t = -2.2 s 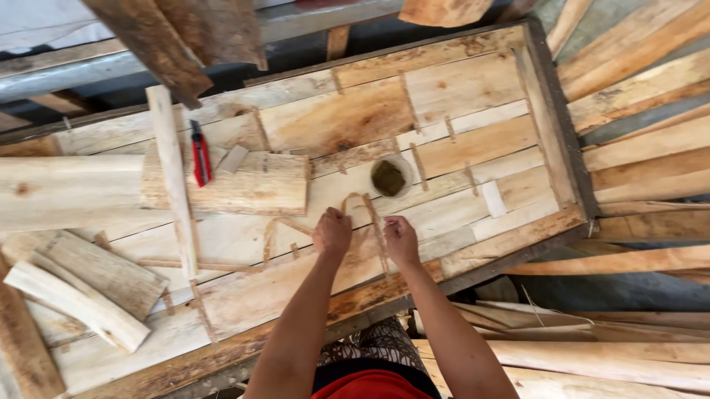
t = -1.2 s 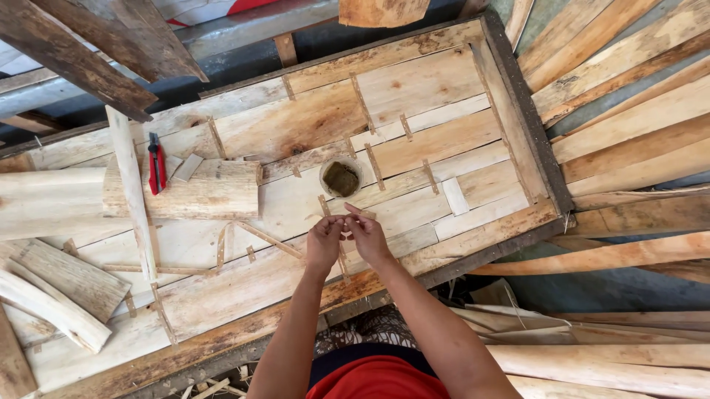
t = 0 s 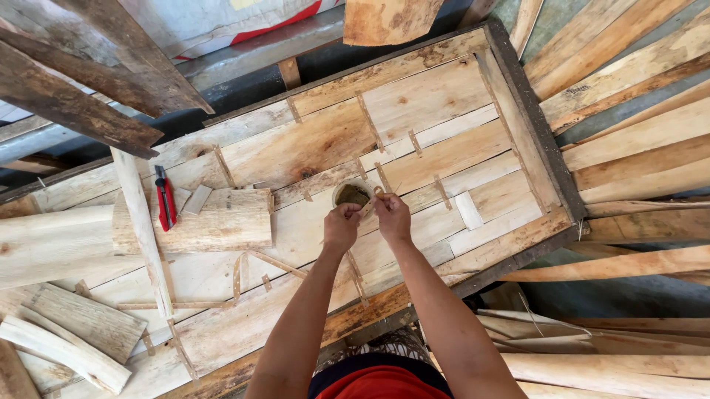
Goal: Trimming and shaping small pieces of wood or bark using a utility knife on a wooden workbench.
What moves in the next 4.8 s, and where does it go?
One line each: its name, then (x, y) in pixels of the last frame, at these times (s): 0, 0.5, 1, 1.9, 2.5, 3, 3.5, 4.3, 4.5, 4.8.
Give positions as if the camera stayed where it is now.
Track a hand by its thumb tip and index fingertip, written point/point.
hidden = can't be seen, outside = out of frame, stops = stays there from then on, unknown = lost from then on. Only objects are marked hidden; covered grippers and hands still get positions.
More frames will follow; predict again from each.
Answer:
short strip of brown paper tape: (371, 201) (370, 199) (368, 207) (364, 219) (410, 241) (463, 215) (497, 216) (498, 217) (495, 219) (487, 214)
left hand: (360, 211)/(359, 210) (351, 212)/(359, 209) (344, 222)/(352, 217) (321, 226)/(330, 221) (364, 251)/(370, 233) (458, 232)/(458, 230) (494, 244)/(494, 245) (495, 243)/(504, 248) (484, 239)/(500, 247) (486, 247)/(486, 247)
right hand: (372, 198)/(373, 197) (382, 189)/(380, 178) (388, 188)/(384, 185) (398, 208)/(396, 203) (433, 197)/(435, 188) (469, 197)/(465, 186) (501, 193)/(496, 184) (499, 189)/(493, 181) (499, 188)/(493, 180) (493, 188)/(487, 179)

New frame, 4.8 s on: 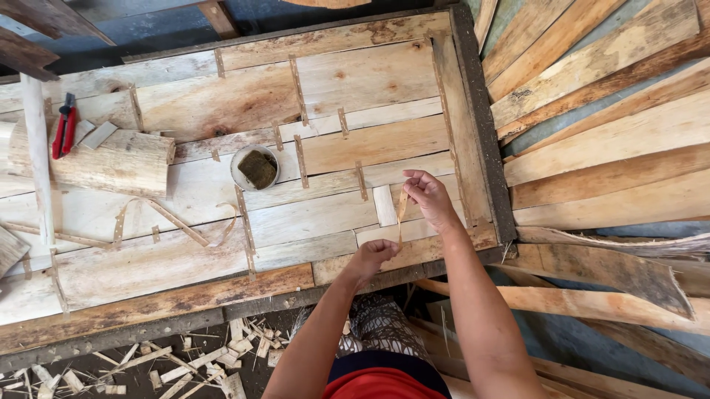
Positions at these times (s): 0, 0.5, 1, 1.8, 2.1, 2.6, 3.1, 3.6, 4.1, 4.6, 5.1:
short strip of brown paper tape: (401, 213) (387, 204) (392, 204) (396, 234) (398, 232) (397, 223) (397, 221) (395, 211) stops
left hand: (396, 247)/(399, 248) (366, 226)/(366, 212) (375, 240)/(379, 225) (394, 257)/(390, 260) (390, 243)/(382, 249) (383, 217)/(384, 194) stops
right hand: (406, 185)/(403, 174) (407, 180)/(408, 167) (406, 181)/(406, 173) (394, 194)/(396, 193) (395, 194)/(396, 194) (396, 192)/(396, 192) (395, 192)/(397, 192) (385, 179)/(389, 177) stops

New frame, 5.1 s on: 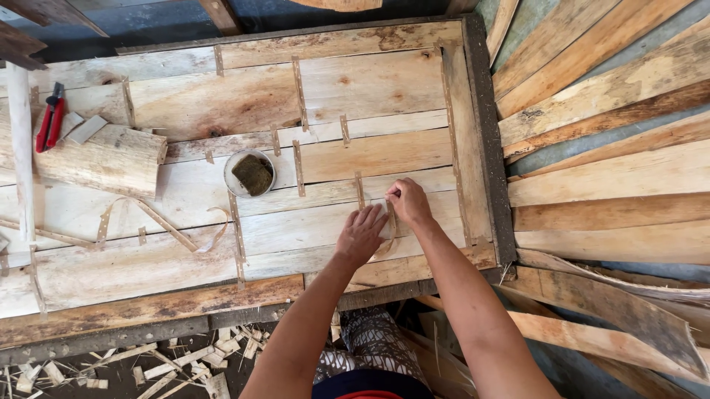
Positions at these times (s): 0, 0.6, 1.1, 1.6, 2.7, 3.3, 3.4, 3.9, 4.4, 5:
left hand: (383, 241)/(385, 214) (383, 240)/(385, 213) (384, 241)/(385, 213) (384, 241)/(384, 214) (384, 239)/(383, 212) (384, 243)/(382, 220) (384, 234)/(384, 224) (392, 265)/(380, 253) (394, 250)/(397, 259) (404, 259)/(403, 263)
right hand: (386, 195)/(391, 193) (384, 196)/(388, 192) (383, 189)/(398, 186) (391, 197)/(402, 198) (390, 211)/(404, 197) (389, 218)/(404, 200) (388, 218)/(403, 200) (388, 222)/(404, 203) stops

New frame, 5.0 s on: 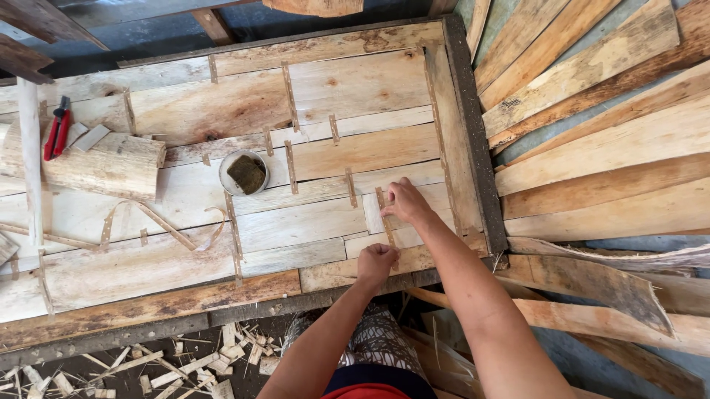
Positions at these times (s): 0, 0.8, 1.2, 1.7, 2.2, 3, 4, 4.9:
short strip of brown paper tape: (388, 228) (376, 256) (333, 235) (301, 219) (260, 190) (272, 180) (266, 212) (249, 217)
left hand: (397, 249)/(395, 254) (385, 262)/(384, 261) (338, 240)/(341, 246) (298, 229)/(304, 230) (254, 202)/(258, 204) (258, 193)/(250, 182) (255, 242)/(255, 232) (252, 238)/(252, 230)
right hand: (380, 215)/(393, 199) (379, 220)/(389, 201) (378, 214)/(387, 200) (299, 219)/(300, 221) (264, 176)/(271, 179) (271, 188)/(289, 178) (270, 182)/(287, 181) (255, 205)/(253, 190)

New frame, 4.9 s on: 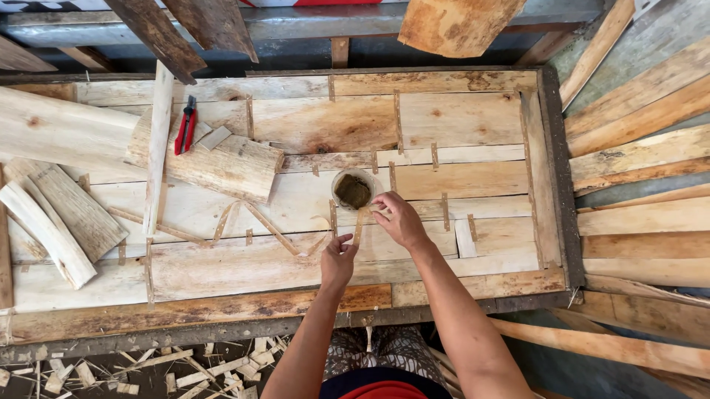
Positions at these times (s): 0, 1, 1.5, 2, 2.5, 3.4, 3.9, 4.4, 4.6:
short strip of brown paper tape: (359, 225) (361, 226) (403, 234) (461, 266) (461, 269) (460, 261) stops
left hand: (357, 245)/(352, 237) (359, 247)/(355, 239) (395, 262)/(391, 262) (455, 297)/(450, 299) (460, 298)/(455, 303) (462, 278)/(452, 248) (454, 279)/(453, 248) (452, 277)/(453, 248) (452, 277)/(446, 250)
right hand: (373, 215)/(374, 200) (363, 211)/(361, 207) (412, 206)/(414, 202) (469, 239)/(469, 239) (462, 242)/(464, 240) (464, 238)/(465, 236) (463, 234)/(464, 235) stops

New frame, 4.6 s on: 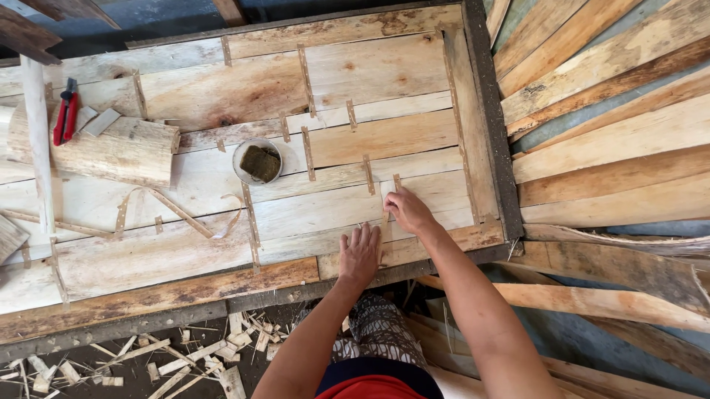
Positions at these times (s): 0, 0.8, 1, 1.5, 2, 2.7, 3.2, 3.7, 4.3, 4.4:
left hand: (383, 252)/(375, 225) (382, 256)/(385, 223) (382, 256)/(384, 223) (383, 255)/(383, 216) (383, 253)/(381, 217) (376, 244)/(384, 213) (376, 245)/(382, 214) (377, 246)/(383, 213) (384, 250)/(375, 212) (383, 249)/(375, 212)

